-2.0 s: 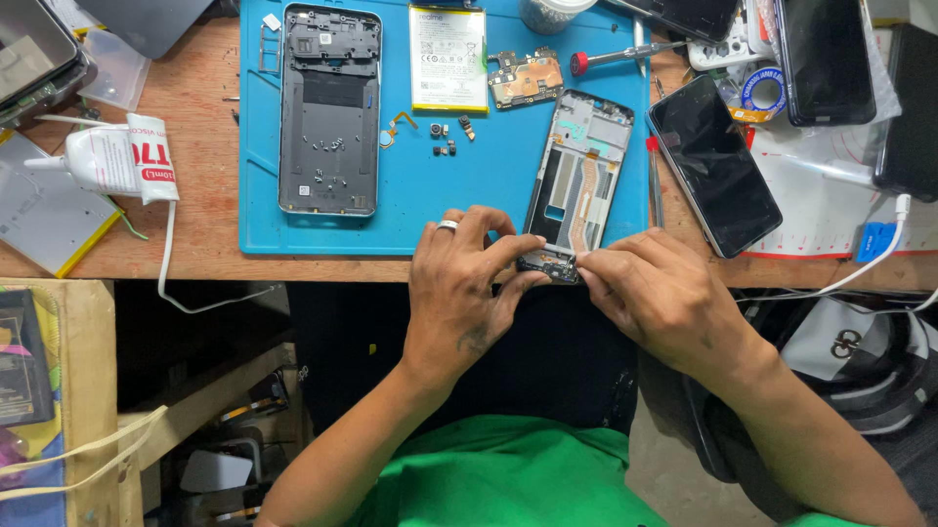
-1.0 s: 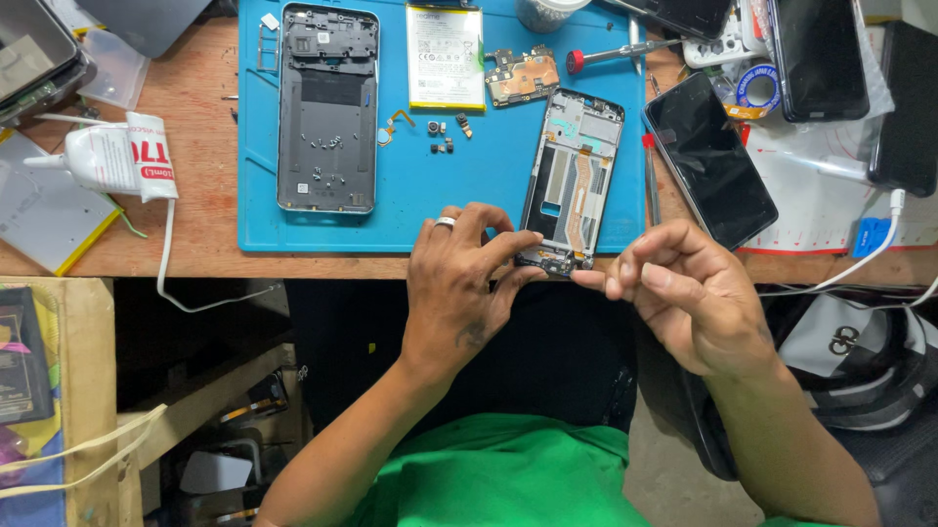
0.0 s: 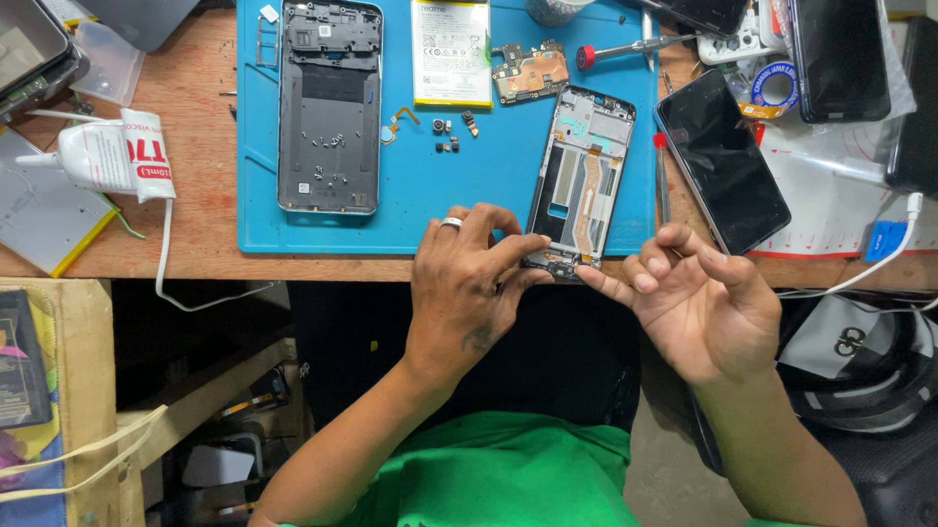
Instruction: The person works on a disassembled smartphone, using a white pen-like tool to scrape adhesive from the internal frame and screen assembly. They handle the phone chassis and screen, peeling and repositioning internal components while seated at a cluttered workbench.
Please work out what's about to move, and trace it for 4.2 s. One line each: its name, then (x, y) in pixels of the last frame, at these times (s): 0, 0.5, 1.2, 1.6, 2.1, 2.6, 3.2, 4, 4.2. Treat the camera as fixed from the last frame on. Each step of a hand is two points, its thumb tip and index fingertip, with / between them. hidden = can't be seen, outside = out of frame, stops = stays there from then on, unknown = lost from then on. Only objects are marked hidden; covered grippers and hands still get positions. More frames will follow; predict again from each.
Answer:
right hand: (723, 252)/(670, 244) (635, 289)/(666, 270) (566, 286)/(568, 259) (553, 291)/(564, 260) (555, 291)/(562, 261) (555, 292)/(567, 263) stops

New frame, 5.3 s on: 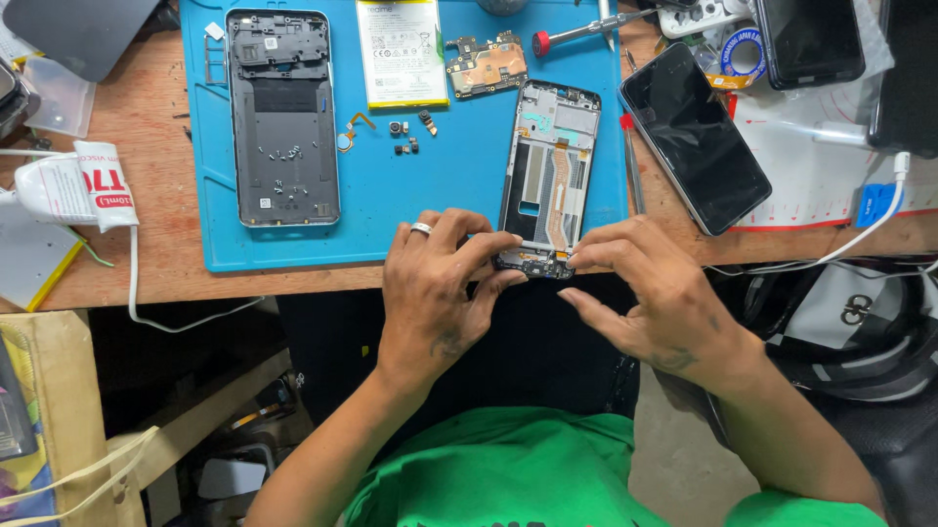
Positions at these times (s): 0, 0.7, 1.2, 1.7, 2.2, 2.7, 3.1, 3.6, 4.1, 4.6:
phone screen and internal frame assembly: (550, 179) (549, 178) (547, 176) (548, 180) (550, 178) (548, 179) (549, 181) (538, 188) (513, 198) (501, 194)
small black circuit board: (538, 265) (549, 266) (541, 268) (537, 270) (536, 270) (539, 271) (552, 262) (528, 276) (411, 192) (249, 106)
left hand: (521, 277)/(513, 241) (538, 287)/(530, 262) (524, 280)/(518, 255) (513, 276)/(509, 263) (509, 278)/(508, 270) (530, 288)/(517, 261) (529, 272)/(523, 263) (508, 272)/(502, 275) (485, 261)/(477, 258) (480, 267)/(476, 259)
right hand: (570, 298)/(582, 261) (565, 249)/(571, 235) (543, 303)/(548, 255) (527, 289)/(527, 259) (538, 286)/(544, 268) (585, 277)/(588, 240) (583, 259)/(583, 249) (554, 292)/(562, 258) (463, 202)/(465, 157) (303, 110)/(294, 79)

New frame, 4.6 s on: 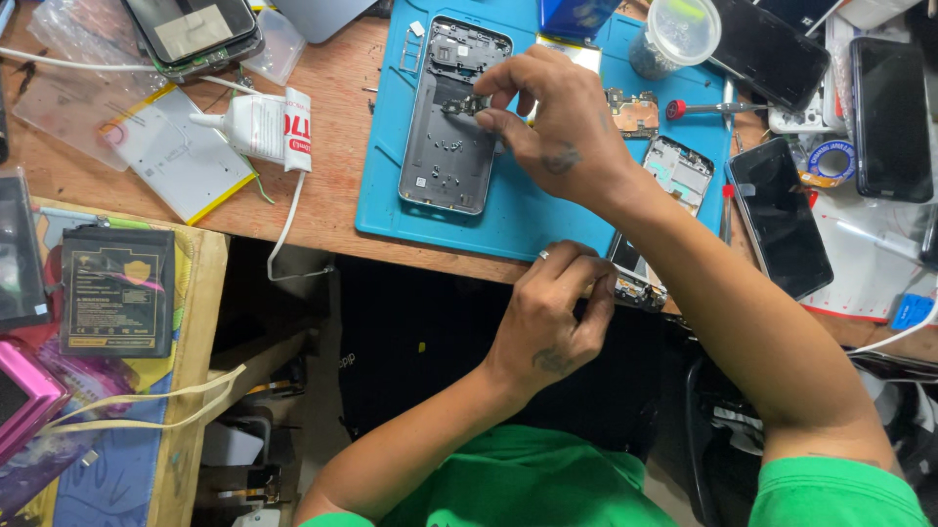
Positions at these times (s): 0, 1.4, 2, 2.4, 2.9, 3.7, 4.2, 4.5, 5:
phone screen and internal frame assembly: (658, 222) (680, 237) (689, 228) (692, 222) (701, 229) (690, 239) (676, 242) stops
small black circuit board: (466, 105) (488, 113) stops
left hand: (607, 283)/(607, 275) (625, 318)/(627, 283) (636, 314)/(628, 283) (664, 324)/(646, 238) (700, 307)/(680, 228) (668, 239)/(660, 237) (651, 239)/(640, 249) (648, 236)/(638, 245) (644, 235)/(633, 244)
right hand: (481, 118)/(484, 92) (681, 268)/(705, 245) (690, 279)/(718, 242) (706, 272)/(725, 225) (688, 271)/(692, 227) (683, 276)/(690, 230) (683, 279)/(690, 231) stops

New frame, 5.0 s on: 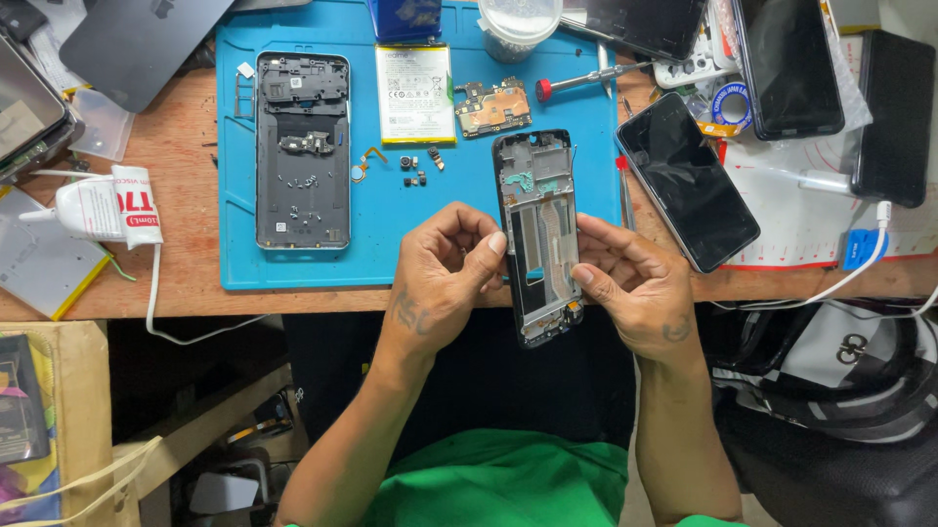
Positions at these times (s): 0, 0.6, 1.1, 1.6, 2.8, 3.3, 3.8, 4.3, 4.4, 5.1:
phone screen and internal frame assembly: (538, 237) (541, 228) (543, 222) (554, 212) (581, 219) (575, 219) (591, 208) (592, 202) (592, 202) (586, 229)
left hand: (504, 236)/(502, 245) (510, 233)/(504, 220) (522, 240)/(505, 210) (523, 232)/(503, 205) (540, 271)/(541, 250) (530, 261)/(533, 241) (619, 253)/(602, 240) (618, 241)/(598, 237) (618, 242)/(597, 235) (572, 267)/(623, 217)
right hand: (578, 271)/(581, 218) (585, 265)/(588, 217) (577, 279)/(589, 219) (580, 272)/(596, 206) (599, 256)/(611, 216) (595, 262)/(602, 224) (589, 267)/(606, 239) (586, 265)/(599, 240) (584, 266)/(599, 239) (592, 272)/(600, 232)

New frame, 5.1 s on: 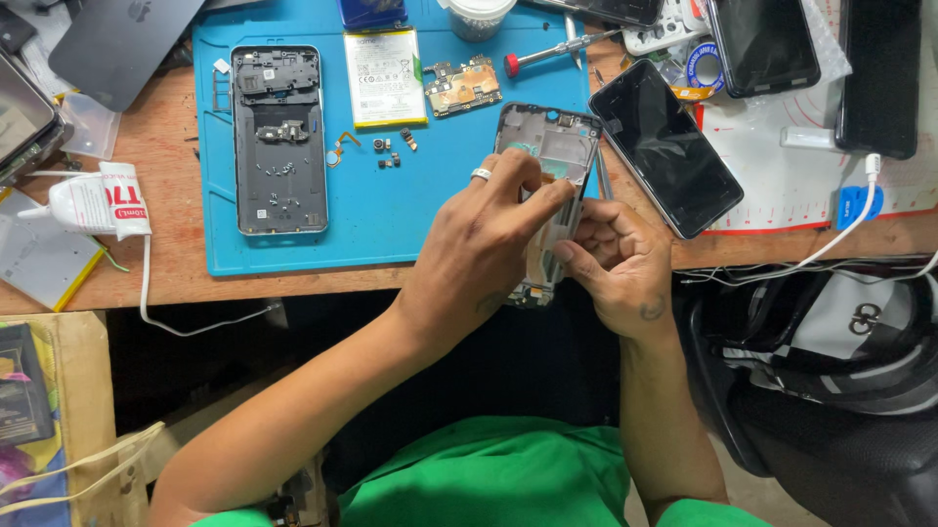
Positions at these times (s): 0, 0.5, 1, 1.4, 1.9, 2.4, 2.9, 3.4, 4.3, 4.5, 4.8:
phone screen and internal frame assembly: (545, 202) (535, 241) (526, 228) (566, 185) (562, 192) (547, 204) stops
left hand: (531, 239)/(568, 182) (523, 220)/(538, 196) (508, 227)/(526, 215) (570, 255)/(526, 237) (544, 222)/(524, 233) (514, 216)/(492, 227) (510, 204)/(494, 204) (503, 189)/(488, 200) (527, 226)/(497, 232) (516, 223)/(496, 239) (508, 223)/(488, 237)
right hand: (560, 247)/(567, 208) (572, 248)/(566, 209) (575, 234)/(570, 199) (563, 235)/(601, 175) (570, 232)/(598, 190) (566, 238)/(595, 189) (563, 240)/(591, 195) (564, 240)/(594, 198) (571, 233)/(602, 191) (571, 234)/(607, 195) (565, 233)/(607, 188)

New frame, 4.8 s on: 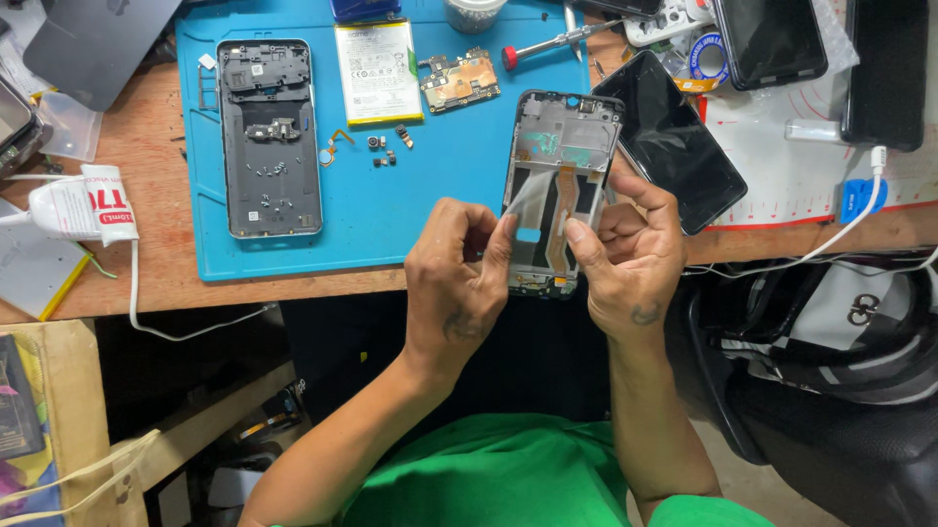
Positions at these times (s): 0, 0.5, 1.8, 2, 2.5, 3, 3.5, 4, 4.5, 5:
phone screen and internal frame assembly: (557, 195) (548, 202) (510, 203) (497, 208) (516, 206) (520, 211) (518, 210) (527, 215) stops
white pen-like tool: (572, 22) (572, 22) (572, 22) (572, 22) (572, 22) (572, 22) (571, 24) (595, 30) (606, 50) (649, 107)
red-capped silver screwdriver: (553, 42) (553, 42) (553, 42) (553, 42) (553, 42) (553, 42) (553, 42) (560, 14) (589, 7) (582, 6)
left hand: (512, 217)/(491, 231) (510, 218)/(485, 227) (472, 212)/(478, 190) (466, 213)/(472, 194) (496, 221)/(490, 179) (485, 223)/(473, 200) (480, 218)/(472, 208) (519, 148)/(507, 117) (529, 29)/outside (565, 19)/(559, 51)
right hand: (571, 226)/(615, 179) (568, 232)/(612, 180) (581, 241)/(601, 194) (631, 243)/(653, 209) (516, 296)/(521, 258) (575, 70)/(598, 66) (585, 50)/(597, 58) (614, 46)/(621, 51) (638, 88)/(644, 89) (706, 191)/(723, 204)

